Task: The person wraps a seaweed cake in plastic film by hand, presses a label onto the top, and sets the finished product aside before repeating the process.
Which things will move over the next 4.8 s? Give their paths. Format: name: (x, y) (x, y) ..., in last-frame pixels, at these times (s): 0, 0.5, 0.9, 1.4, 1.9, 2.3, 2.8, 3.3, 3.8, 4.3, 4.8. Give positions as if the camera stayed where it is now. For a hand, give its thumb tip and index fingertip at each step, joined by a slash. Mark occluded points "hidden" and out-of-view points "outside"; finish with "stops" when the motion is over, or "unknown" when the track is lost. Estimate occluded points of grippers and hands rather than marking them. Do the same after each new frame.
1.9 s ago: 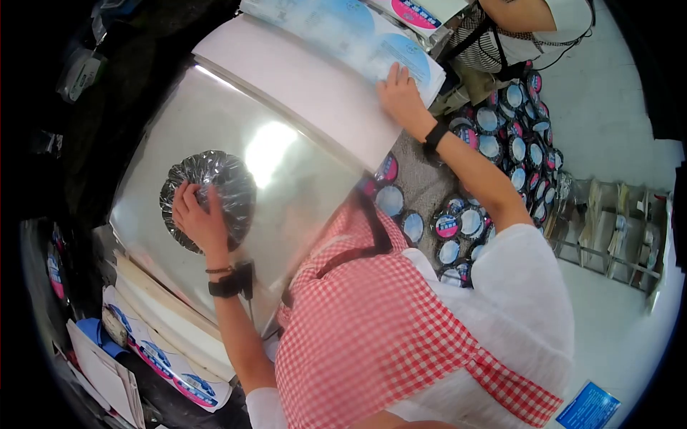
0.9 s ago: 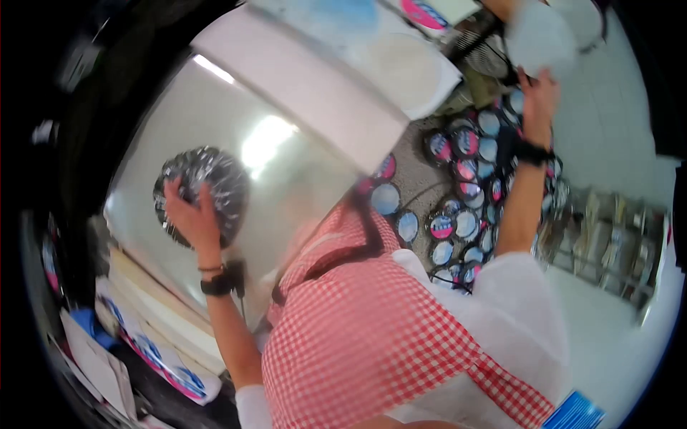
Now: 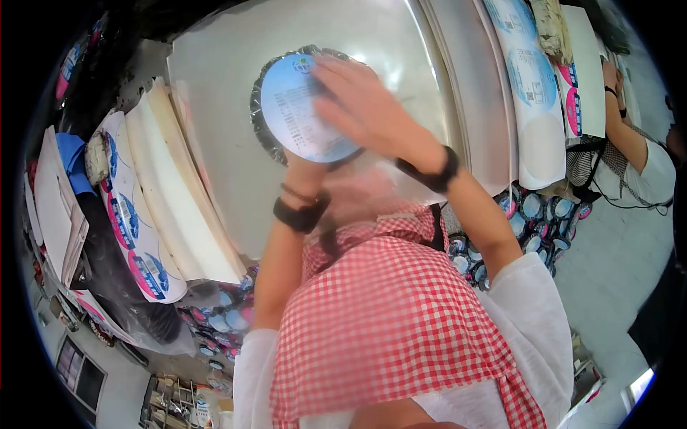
film-wrapped round seaweed cake: (311, 107) (311, 107) (311, 107) (323, 73) (335, 99) (337, 95) (337, 95) (313, 105) (314, 101) (257, 358) hidden
round light blue label: (310, 107) (306, 111) (312, 112) (283, 104) hidden hidden hidden hidden hidden hidden hidden
round pink and blue label: (149, 273) (149, 273) (149, 273) (149, 273) (149, 273) (153, 273) (117, 335) (307, 97) (306, 95) (255, 361) hidden
left hand: (324, 117)/(310, 89) (257, 116)/(247, 85) (234, 135)/(232, 105) (249, 158)/(226, 135) (169, 271)/(153, 275) (174, 272)/(167, 270) (132, 361)/(129, 353) (314, 144)/(321, 113) (268, 95)/(255, 66) (226, 343)/(212, 315) (270, 212)/(268, 179)
right hand: (325, 113)/(317, 73) (290, 108)/(287, 73) (275, 136)/(266, 103) (330, 139)/(331, 102) (300, 123)/(288, 78) (298, 123)/(288, 80) (366, 101)/(375, 55) (356, 114)/(366, 67) (364, 116)/(363, 72) outside outside

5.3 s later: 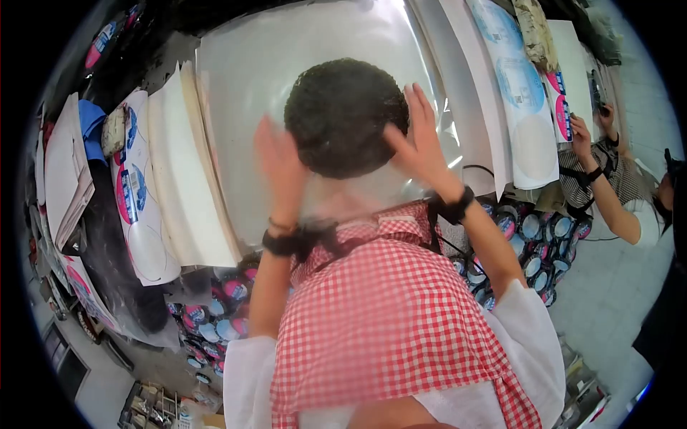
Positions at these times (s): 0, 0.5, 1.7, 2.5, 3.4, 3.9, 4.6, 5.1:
round dark seaweed cake: (347, 118) (330, 100) (324, 89) (324, 89) (321, 95) (321, 95) (320, 94) (317, 90)
clear plastic film sheet: (333, 123) (333, 123) (334, 126) (322, 96) (320, 96) (322, 99) (319, 99) (315, 93)
left hand: (288, 131)/(267, 113) (294, 131)/(278, 114) (334, 112)/(314, 86) (322, 97)/(326, 75) (324, 89)/(301, 74) (331, 86)/(307, 73) (325, 76)/(324, 52) (336, 78)/(332, 67)
right hand: (379, 135)/(391, 97) (327, 143)/(319, 109) (374, 138)/(373, 109) (329, 98)/(339, 73) (319, 98)/(314, 71) (317, 95)/(318, 74) (325, 89)/(327, 52) (366, 98)/(376, 64)

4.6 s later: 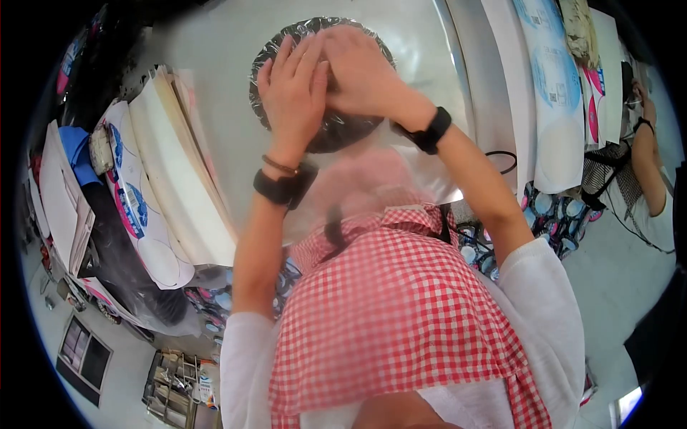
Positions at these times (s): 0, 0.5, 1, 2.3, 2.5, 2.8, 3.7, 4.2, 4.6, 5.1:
round light blue label: (558, 80) (558, 80) (558, 80) (570, 79) (562, 77) (562, 74) (657, 142) (317, 79) (314, 86) (319, 91)
left hand: (326, 69)/(323, 39) (340, 71)/(335, 56) (334, 69)/(329, 58) (335, 70)/(331, 60) (335, 69)/(331, 59) (336, 69)/(331, 59) (334, 67)/(316, 38) (328, 90)/(313, 69) (318, 93)/(304, 66) (218, 122)/(219, 87)
right hand: (327, 86)/(326, 38) (378, 102)/(391, 55) (539, 81)/(545, 78) (540, 80)/(544, 71) (538, 79)/(542, 73) (540, 78)/(544, 73) (641, 145)/(646, 121) (362, 110)/(331, 86) (307, 69)/(302, 34) (286, 99)/(275, 68)

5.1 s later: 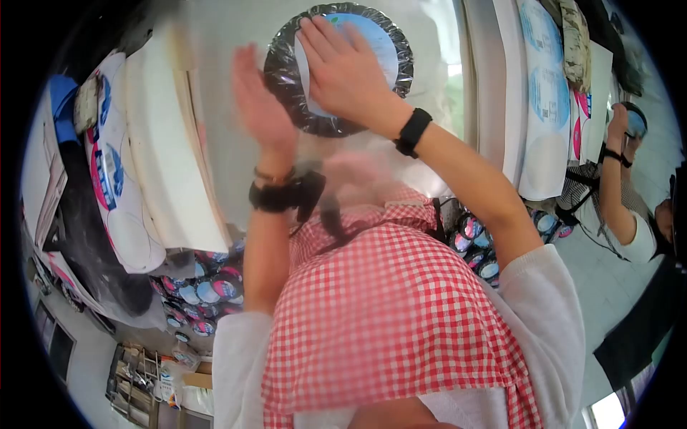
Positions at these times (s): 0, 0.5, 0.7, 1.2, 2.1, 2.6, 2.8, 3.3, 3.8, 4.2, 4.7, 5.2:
round dark seaweed cake: (338, 71) (359, 58) (361, 38) (349, 51) (352, 42) (242, 52) hidden hidden hidden hidden hidden hidden
round dark seaweed cake: hidden hidden hidden hidden hidden hidden hidden outside (346, 87) (338, 68) (339, 57) (339, 57)
round pink and blue label: (107, 175) (107, 175) (107, 175) (101, 171) (348, 36) (229, 50) hidden hidden hidden hidden hidden hidden
clear plastic film sheet: (338, 71) (359, 58) (361, 38) (349, 51) (352, 42) (242, 52) hidden hidden hidden hidden hidden hidden
clear plastic film sheet: hidden hidden hidden hidden hidden hidden (325, 79) (325, 79) (325, 79) (325, 79) (325, 79) (321, 97)
left hand: (234, 77)/(239, 44) (305, 87)/(281, 61) (149, 144)/(145, 141) (109, 174)/(108, 174) (361, 96)/(368, 58) (144, 118)/(148, 82) unknown
right hand: (305, 71)/(302, 38) (390, 68)/(418, 40) (354, 112)/(346, 75) (341, 133)/(325, 90) (400, 62)/(415, 30) (443, 18)/outside outside outside (412, 104)/(415, 82) (346, 113)/(352, 72) (348, 114)/(349, 79) (348, 115)/(348, 81)

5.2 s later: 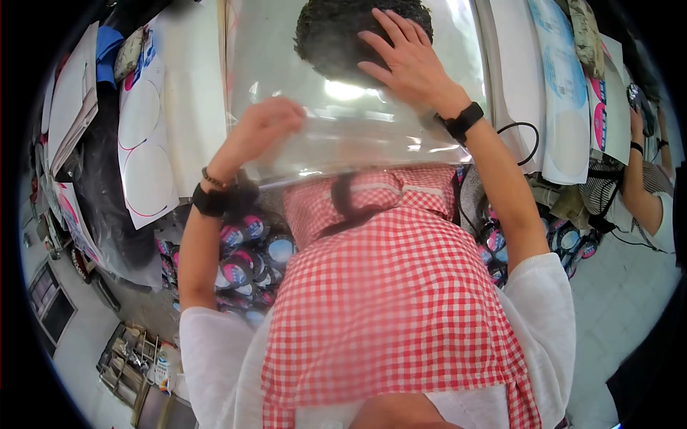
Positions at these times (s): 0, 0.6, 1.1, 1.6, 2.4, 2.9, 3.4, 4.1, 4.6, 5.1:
clear plastic film sheet: (349, 86) (352, 65) (365, 56) (358, 42) (356, 33) (357, 33) (356, 30) (359, 23) stops
left hand: (299, 133)/(298, 129) (310, 42)/(311, 36) (371, 43)/(347, 14) (371, 38)/(364, 12) (365, 15)/outside (372, 24)/outside (367, 0)/outside (378, 8)/(375, 2) stops
right hand: (365, 63)/(365, 34) (381, 75)/(386, 72) (430, 63)/(439, 31) (371, 43)/(373, 20) (364, 22)/outside (363, 19)/outside (365, 20)/outside (485, 81)/(517, 57) (510, 135)/(529, 122) (589, 110)/(594, 105)

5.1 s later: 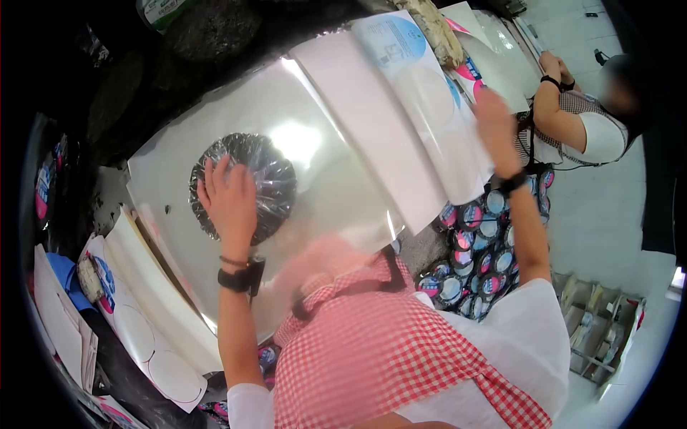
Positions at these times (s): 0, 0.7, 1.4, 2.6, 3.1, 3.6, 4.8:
round dark seaweed cake: (243, 189) (243, 189) (243, 189) (243, 189) (243, 189) (235, 163) (248, 184)
round light blue label: (393, 41) (394, 42) (395, 38) (234, 189) (231, 198) (203, 197) hidden
round pink and blue label: (102, 281) (102, 281) (102, 281) (102, 281) (102, 281) (102, 281) (65, 298)
clear plastic film sheet: (243, 189) (243, 189) (243, 189) (243, 189) (243, 189) (235, 163) (248, 184)
left hand: (246, 176)/(240, 167) (244, 177)/(240, 169) (246, 176)/(232, 158) (229, 191)/(207, 175) (178, 233)/(175, 208) (182, 240)/(174, 230) (79, 329)/(70, 319)
right hand: (465, 115)/(467, 105) (378, 58)/(383, 50) (404, 33)/(411, 28) (222, 183)/(214, 154) (217, 226)/(200, 202) (252, 214)/(236, 189) (279, 182)/(285, 140)

